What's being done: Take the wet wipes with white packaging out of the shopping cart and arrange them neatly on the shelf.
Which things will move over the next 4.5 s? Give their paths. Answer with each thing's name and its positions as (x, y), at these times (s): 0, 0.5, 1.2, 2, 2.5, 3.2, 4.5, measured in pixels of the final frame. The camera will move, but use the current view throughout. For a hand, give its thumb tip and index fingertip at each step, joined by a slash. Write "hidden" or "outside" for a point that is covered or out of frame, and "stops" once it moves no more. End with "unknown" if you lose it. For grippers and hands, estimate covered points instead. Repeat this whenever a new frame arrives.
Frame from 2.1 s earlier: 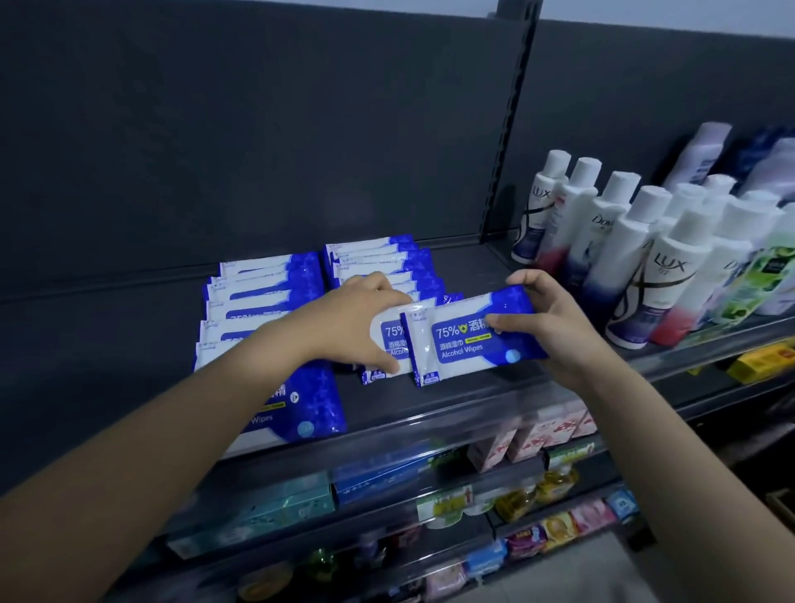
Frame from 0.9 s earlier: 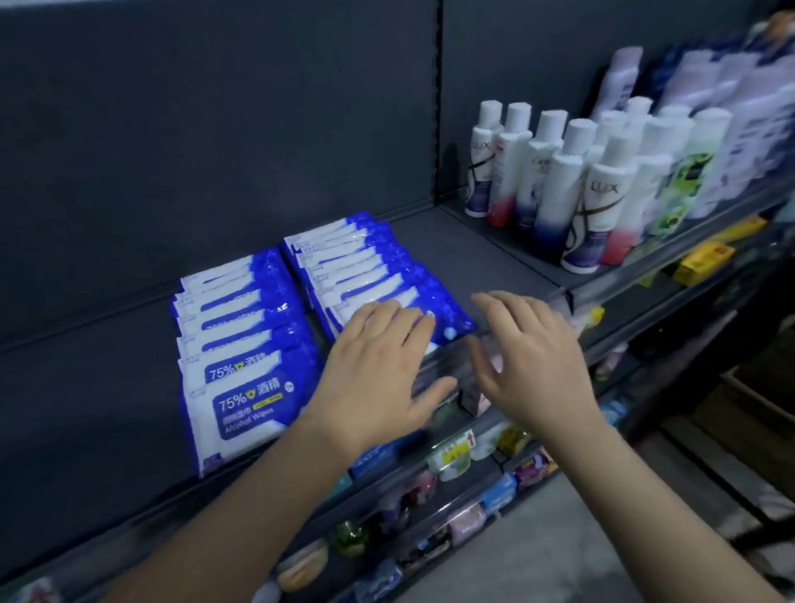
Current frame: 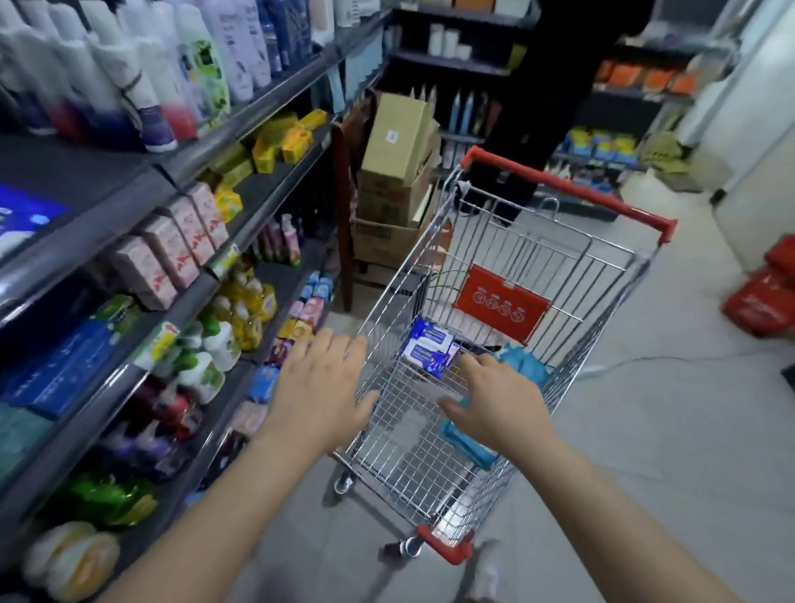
white and blue alcohol wipes pack: (426, 354) (426, 354) (437, 361) (444, 349) (385, 413) outside outside
white and blue alcohol wipes pack: (435, 337) (435, 337) (433, 337) (446, 328) (352, 342) outside outside
left hand: (372, 408)/(349, 361) (439, 334)/(425, 320) (439, 362)/(416, 357) (437, 354)/(432, 347) (376, 409)/(351, 389) outside outside
right hand: (432, 390)/(453, 358) (465, 329)/(469, 325) (438, 347)/(438, 326) (447, 335)/(445, 346) (357, 385)/(326, 366) outside outside

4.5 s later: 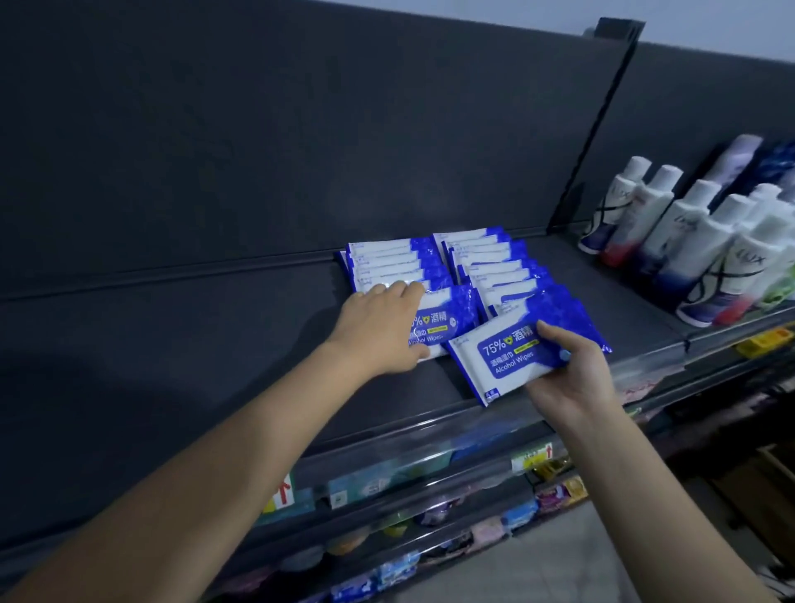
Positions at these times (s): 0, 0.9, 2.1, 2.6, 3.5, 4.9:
white and blue alcohol wipes pack: (512, 352) (441, 363) (442, 370) stops
left hand: (434, 340)/(423, 280) (442, 381)/(410, 301) (539, 393)/(508, 333) outside outside outside
right hand: (524, 325)/(518, 311) (465, 361)/(457, 298) (556, 410)/(571, 355) outside outside outside

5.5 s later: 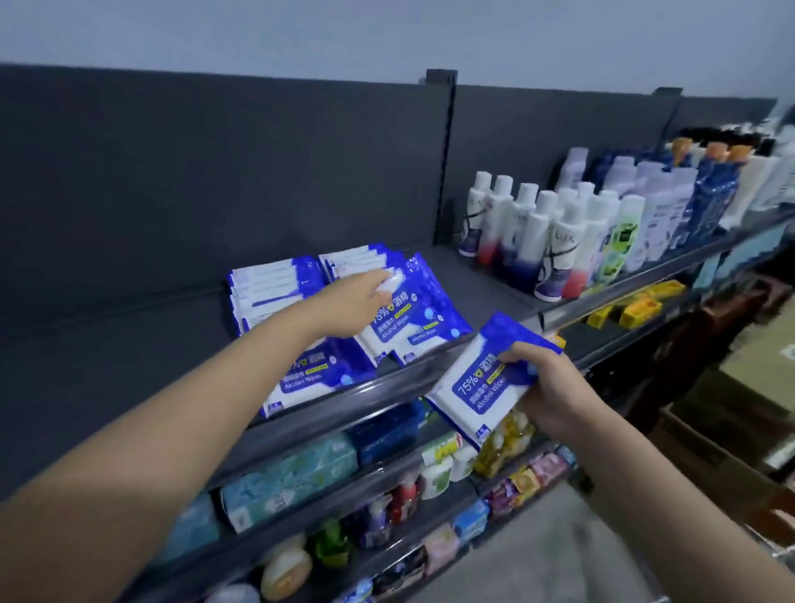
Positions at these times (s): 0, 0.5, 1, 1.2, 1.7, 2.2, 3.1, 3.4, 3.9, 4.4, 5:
white and blue alcohol wipes pack: (400, 305) (420, 291) (405, 284) (404, 283) (404, 291) stops
white and blue alcohol wipes pack: (491, 378) (484, 306) (447, 306) (432, 312) (419, 325) (411, 323) (419, 333) stops
left hand: (387, 291)/(385, 291) (423, 309)/(418, 273) (404, 302)/(404, 269) (388, 285)/(398, 270) (411, 320)/(401, 274) (416, 345)/(389, 267) (364, 250)/(326, 260) (377, 249)/(343, 250) (426, 341)/(382, 271) (402, 270)/(350, 243) (403, 274)/(338, 250)
right hand: (495, 359)/(495, 350) (485, 292)/(478, 285) (454, 295)/(463, 282) (444, 300)/(458, 290) (420, 326)/(409, 277) (413, 323)/(413, 280) (382, 230)/(373, 254) (395, 231)/(382, 252) (422, 258)/(395, 273) (424, 233)/(398, 252) (386, 216)/(361, 254)

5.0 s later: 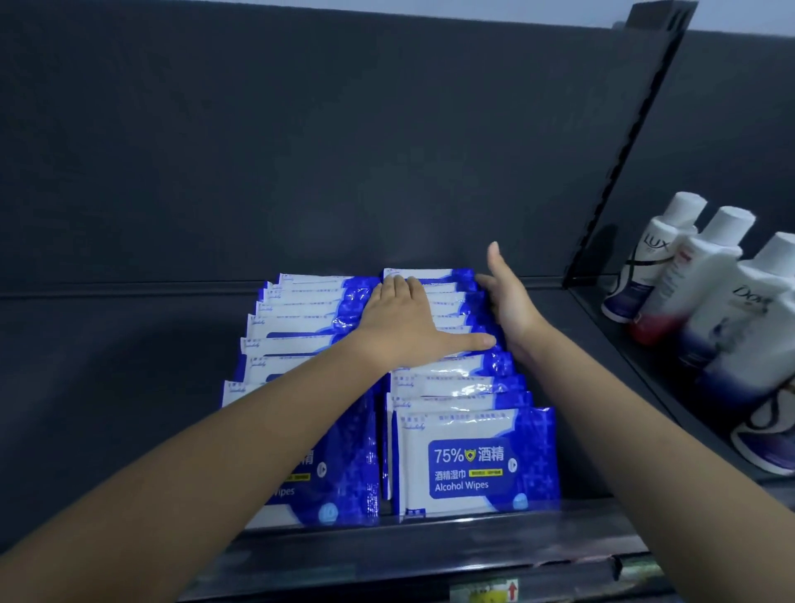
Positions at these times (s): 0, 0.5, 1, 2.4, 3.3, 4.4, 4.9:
white and blue alcohol wipes pack: (328, 279) (328, 279) (328, 279) (312, 278) (318, 260) (321, 268) (321, 268)
left hand: (490, 343)/(412, 275) (490, 345)/(419, 286) (492, 343)/(421, 268) (313, 286)/(307, 290) (287, 260)/(285, 265) (352, 415)/(334, 347) (391, 451)/(378, 357)
right hand: (489, 245)/(439, 291) (445, 260)/(447, 286) (451, 281)/(449, 267) (340, 271)/(351, 287) (329, 271)/(330, 255) (390, 364)/(398, 330) (423, 391)/(430, 354)

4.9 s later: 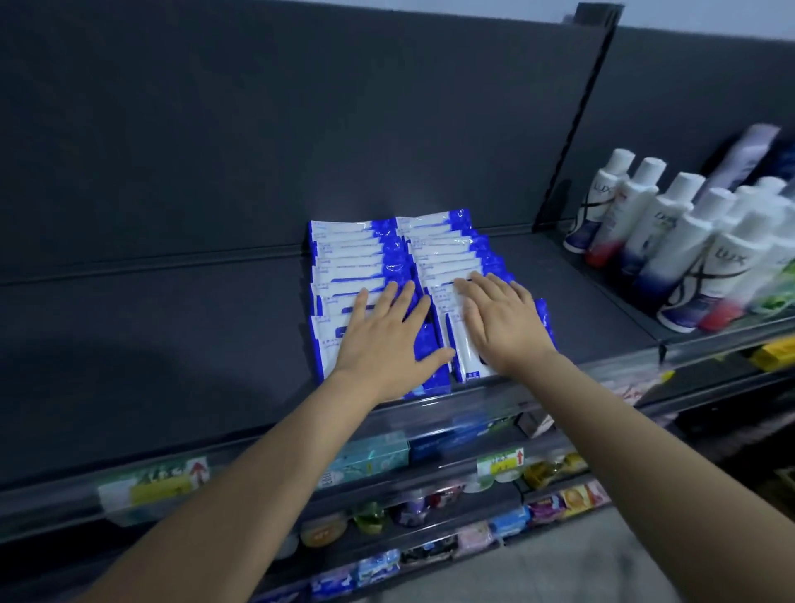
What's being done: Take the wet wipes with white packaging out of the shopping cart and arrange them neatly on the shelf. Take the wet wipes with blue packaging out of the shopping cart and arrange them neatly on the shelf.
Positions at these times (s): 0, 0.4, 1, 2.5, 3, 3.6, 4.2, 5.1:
left hand: (451, 344)/(425, 285) (439, 316)/(434, 265) (463, 302)/(448, 266) (408, 362)/(370, 300) (407, 379)/(347, 298) (412, 357)/(356, 299) outside/(506, 517) outside
right hand: (470, 298)/(458, 281) (465, 300)/(456, 265) (469, 297)/(470, 266) (474, 346)/(466, 280) (485, 361)/(502, 283) (482, 354)/(498, 279) outside/(650, 581) outside

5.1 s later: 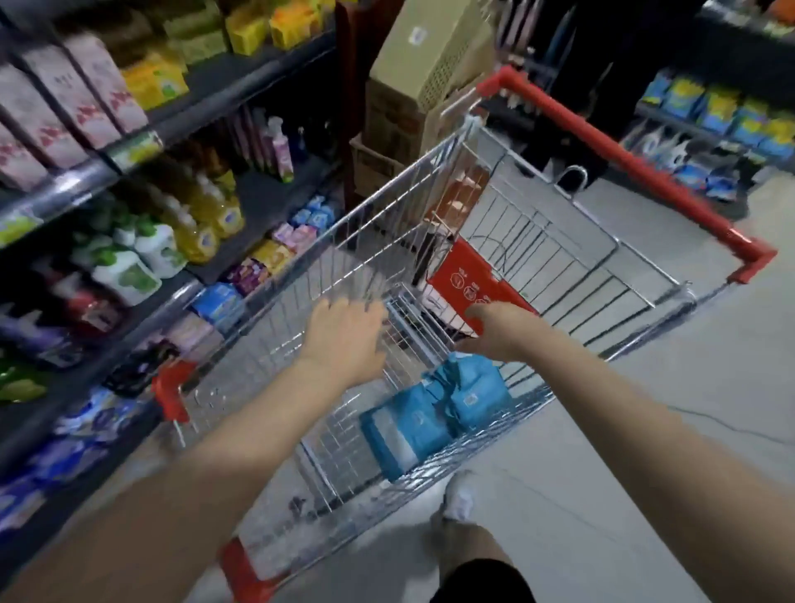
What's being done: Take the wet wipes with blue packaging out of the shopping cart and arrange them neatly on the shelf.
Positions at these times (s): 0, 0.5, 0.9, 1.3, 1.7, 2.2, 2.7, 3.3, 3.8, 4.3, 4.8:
teal wet wipes pack: hidden hidden (439, 389) (428, 398) (415, 373) outside hidden hidden hidden hidden hidden
teal wet wipes pack: hidden (478, 358) (475, 369) (464, 377) (468, 362) (130, 600) hidden hidden hidden hidden hidden
left hand: (391, 340)/(378, 292) (462, 388)/(452, 384) (486, 409)/(479, 406) (423, 406)/(415, 406) (419, 383)/(408, 373) outside unknown
right hand: (451, 344)/(467, 316) (493, 372)/(477, 354) (490, 359)/(474, 351) (469, 363)/(455, 361) (467, 365)/(467, 367) (105, 568)/outside unknown

